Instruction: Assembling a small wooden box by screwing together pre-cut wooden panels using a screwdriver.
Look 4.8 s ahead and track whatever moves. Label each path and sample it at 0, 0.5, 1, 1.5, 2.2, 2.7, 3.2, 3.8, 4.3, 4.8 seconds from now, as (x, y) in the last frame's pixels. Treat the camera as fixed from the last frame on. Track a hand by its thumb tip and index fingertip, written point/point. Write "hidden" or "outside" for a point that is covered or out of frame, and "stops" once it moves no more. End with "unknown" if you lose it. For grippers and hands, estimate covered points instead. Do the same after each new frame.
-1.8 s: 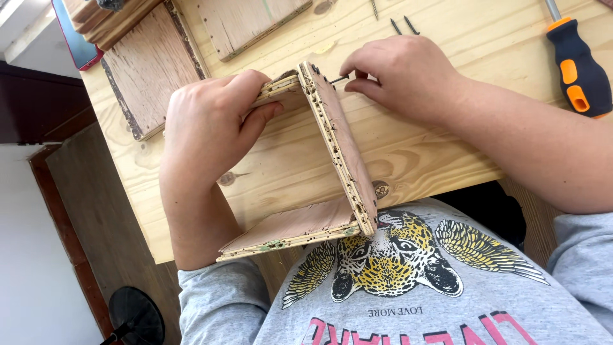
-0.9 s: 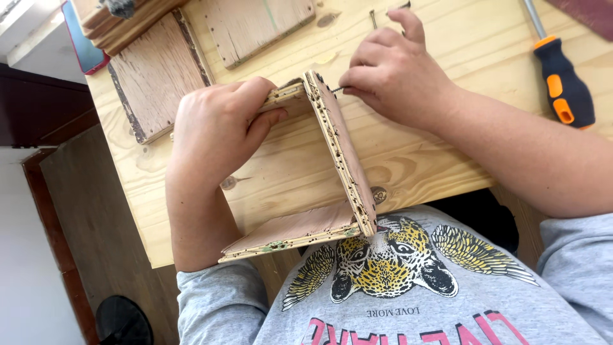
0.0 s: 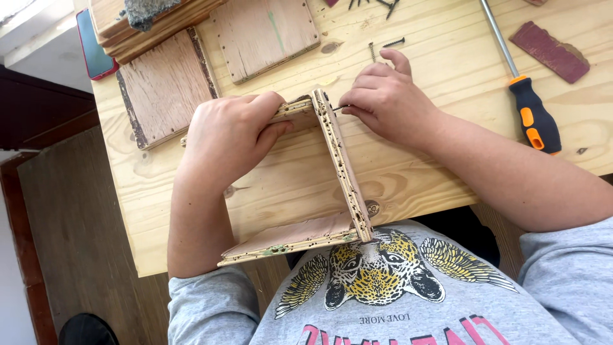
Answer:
black and orange screwdriver: (520, 84) (520, 84) (573, 87) (485, 77) (476, 81) stops
left hand: (284, 122)/(257, 123) (281, 120)/(253, 123) (283, 121)/(257, 122) (288, 118)/(267, 118) stops
right hand: (342, 106)/(347, 106) (528, 126)/(569, 84) outside/(604, 110) (564, 47)/(560, 43) (555, 53)/(545, 54) (564, 62)/(558, 51) (570, 63)/(558, 54) (566, 58)/(555, 50) (570, 64)/(554, 53) (570, 72)/(557, 52)

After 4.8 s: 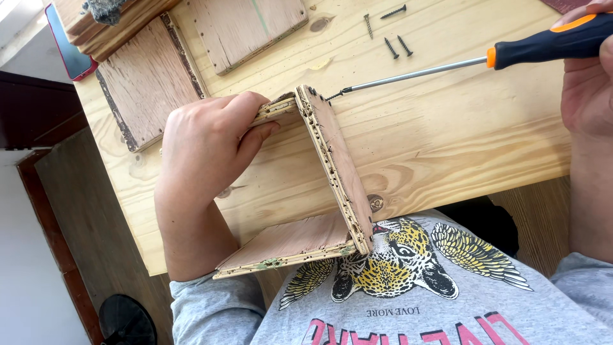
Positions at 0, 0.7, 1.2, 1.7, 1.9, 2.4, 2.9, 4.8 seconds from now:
black and orange screwdriver: (492, 58) (504, 77) (492, 56) (492, 57) (493, 60) (493, 58) (492, 61) (479, 27)
right hand: (608, 37)/(592, 11) (610, 38)/(583, 27) (602, 28)/(576, 12) (604, 29)/(579, 12) (611, 31)/(588, 14) (605, 29)/(573, 14) (608, 42)/(568, 19) (593, 17)/(583, 42)

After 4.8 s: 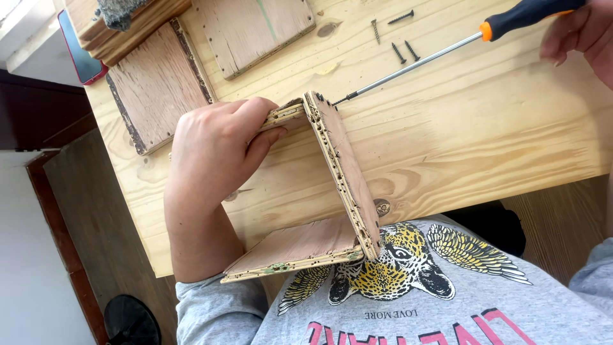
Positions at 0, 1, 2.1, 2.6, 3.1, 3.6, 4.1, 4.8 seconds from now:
three-sided plywood box frame: (345, 177) (350, 167) (350, 163) (335, 171) (348, 171) (301, 230) (238, 219) (238, 219)
black and orange screwdriver: (487, 32) (594, 179) (380, 84) (441, 21) (440, 9) (447, 16) (444, 22) (443, 28)
plywood panel with green streak: (255, 27) (255, 27) (255, 27) (255, 27) (255, 27) (255, 27) (255, 27) (251, 11)
left hand: (276, 126)/(252, 129) (271, 133)/(250, 136) (276, 138)/(262, 124) (264, 148)/(232, 124) (347, 182)/(352, 112) (264, 257)/(306, 242) (193, 245)/(217, 237) (244, 68)/(259, 31)
right hand: (603, 21)/(592, 46) (497, 112)/(456, 120) (373, 86)/(375, 76) (406, 36)/outside (404, 26)/outside (406, 34)/(422, 4) (404, 38)/(421, 10) (411, 38)/(417, 6)

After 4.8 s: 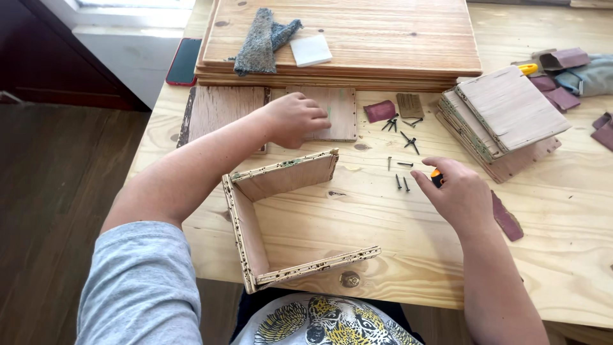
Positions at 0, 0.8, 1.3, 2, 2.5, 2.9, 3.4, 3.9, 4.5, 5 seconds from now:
three-sided plywood box frame: (245, 232) (245, 232) (245, 232) (255, 240) (253, 233) (257, 216) (264, 232) (272, 236) (253, 230) (251, 224)
black and orange screwdriver: (438, 178) (440, 195) (402, 254) (390, 275) (389, 285) (400, 289) (395, 286) stops
plywood panel with green streak: (326, 113) (379, 128) (369, 210) (369, 215) (373, 224) stops
left hand: (299, 140)/(324, 125) (348, 113)/(371, 112) (361, 179)/(380, 180) (352, 186)/(357, 166) (357, 189)/(378, 172) (363, 261)/(381, 209) (363, 282)/(384, 264) (378, 299)/(387, 271) (376, 197)/(365, 169) (372, 195)/(362, 168)
right hand: (419, 175)/(427, 161) (405, 204)/(429, 159) (377, 256)/(399, 255) (362, 273)/(390, 278) (360, 287)/(380, 274) (379, 290)/(385, 278) (378, 285)/(389, 281) (373, 286)/(377, 267) (374, 280)/(389, 282) (378, 280)/(399, 292)

